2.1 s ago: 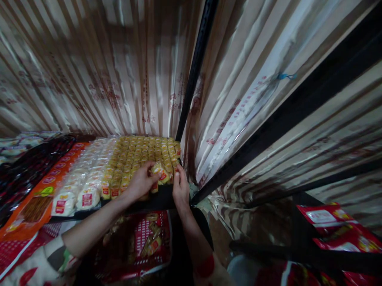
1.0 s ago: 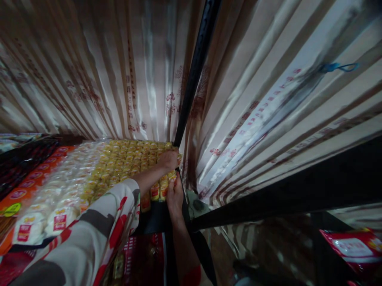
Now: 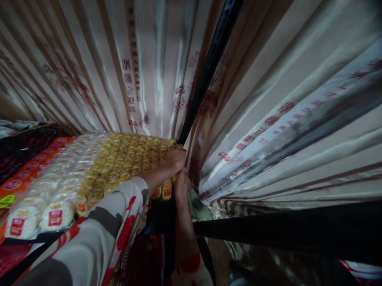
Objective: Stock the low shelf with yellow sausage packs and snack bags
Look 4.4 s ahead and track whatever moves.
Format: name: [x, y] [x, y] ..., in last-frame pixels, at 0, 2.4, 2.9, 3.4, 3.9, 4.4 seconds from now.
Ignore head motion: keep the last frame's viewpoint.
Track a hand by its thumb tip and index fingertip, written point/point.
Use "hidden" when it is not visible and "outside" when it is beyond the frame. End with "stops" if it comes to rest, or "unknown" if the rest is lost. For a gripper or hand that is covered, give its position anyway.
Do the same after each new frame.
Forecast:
yellow snack pack with red label: hidden hidden hidden [126, 254] [161, 189] [185, 157]

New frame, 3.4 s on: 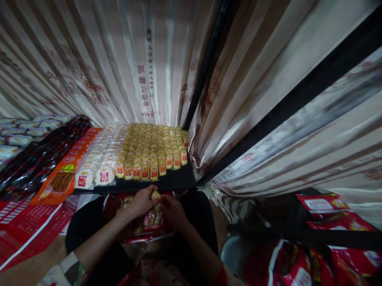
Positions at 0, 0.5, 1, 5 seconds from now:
yellow snack pack with red label: [155, 195] [176, 154] [191, 136] hidden
left hand: [157, 199]/[158, 191] [175, 152]/[176, 144] [192, 137]/[192, 131] [156, 208]/[158, 204]
right hand: [160, 204]/[158, 199] [184, 160]/[185, 154] [186, 155]/[186, 150] [157, 205]/[152, 203]

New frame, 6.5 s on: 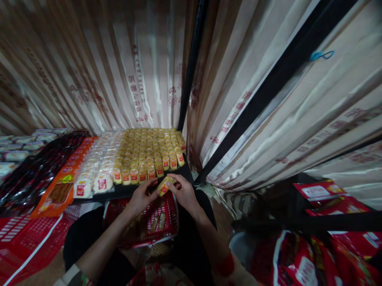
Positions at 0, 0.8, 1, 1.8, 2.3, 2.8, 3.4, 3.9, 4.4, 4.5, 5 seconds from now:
yellow snack pack with red label: [165, 186] [178, 146] [182, 144] [186, 145] [186, 145] [185, 146] [183, 153] [180, 158] [184, 156] [185, 156] [185, 151]
left hand: [159, 191]/[158, 180] [175, 148]/[174, 145] [180, 145]/[180, 140] [184, 147]/[186, 142] [185, 146]/[187, 146] [183, 145]/[186, 146] [181, 146]/[183, 146] [174, 158]/[178, 159] [182, 153]/[182, 148] [184, 153]/[184, 147] [185, 151]/[186, 147]
right hand: [169, 183]/[167, 176] [176, 163]/[180, 156] [176, 163]/[179, 156] [183, 156]/[184, 151] [182, 157]/[181, 152] [183, 156]/[181, 152] [182, 162]/[184, 154] [180, 165]/[183, 157] [183, 163]/[187, 155] stops

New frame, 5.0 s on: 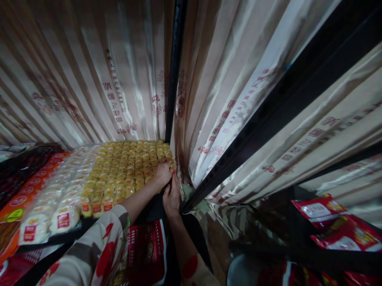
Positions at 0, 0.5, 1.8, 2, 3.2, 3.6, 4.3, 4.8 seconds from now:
left hand: [171, 168]/[173, 163] [171, 168]/[173, 164] [156, 197]/[158, 188] [158, 194]/[158, 186] [163, 183]/[163, 176] [162, 182]/[164, 175] [163, 182]/[162, 173] [166, 182]/[165, 173]
right hand: [171, 186]/[173, 174] [169, 187]/[172, 173] [168, 190]/[167, 179] [164, 192]/[163, 179] [168, 183]/[170, 172] [166, 183]/[167, 172] stops

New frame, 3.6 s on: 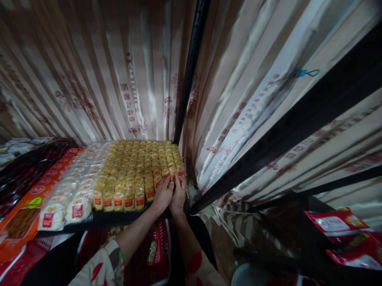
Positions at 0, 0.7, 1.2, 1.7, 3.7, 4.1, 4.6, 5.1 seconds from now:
yellow snack pack with red label: hidden hidden hidden hidden hidden hidden [144, 242] [143, 231]
left hand: [171, 182]/[172, 176] [172, 182]/[170, 174] [174, 182]/[174, 174] [174, 186]/[175, 179] [141, 249]/[145, 239] [136, 258]/[139, 242] [138, 271]/[142, 249] [134, 226]/[137, 216]
right hand: [174, 184]/[175, 173] [173, 185]/[173, 175] [174, 184]/[173, 175] [175, 186]/[174, 176] [137, 239]/[138, 235] [140, 247]/[144, 233] [139, 253]/[148, 231] [149, 238]/[151, 228]

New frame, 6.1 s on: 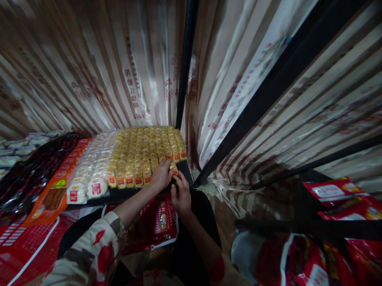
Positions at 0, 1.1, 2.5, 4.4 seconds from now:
yellow snack pack with red label: [173, 168] [184, 156] [183, 155] [178, 158]
left hand: [172, 169]/[174, 161] [183, 158]/[185, 153] [183, 161]/[185, 157] unknown
right hand: [174, 186]/[173, 176] [178, 176]/[183, 163] [173, 178]/[179, 165] [143, 225]/[142, 221]

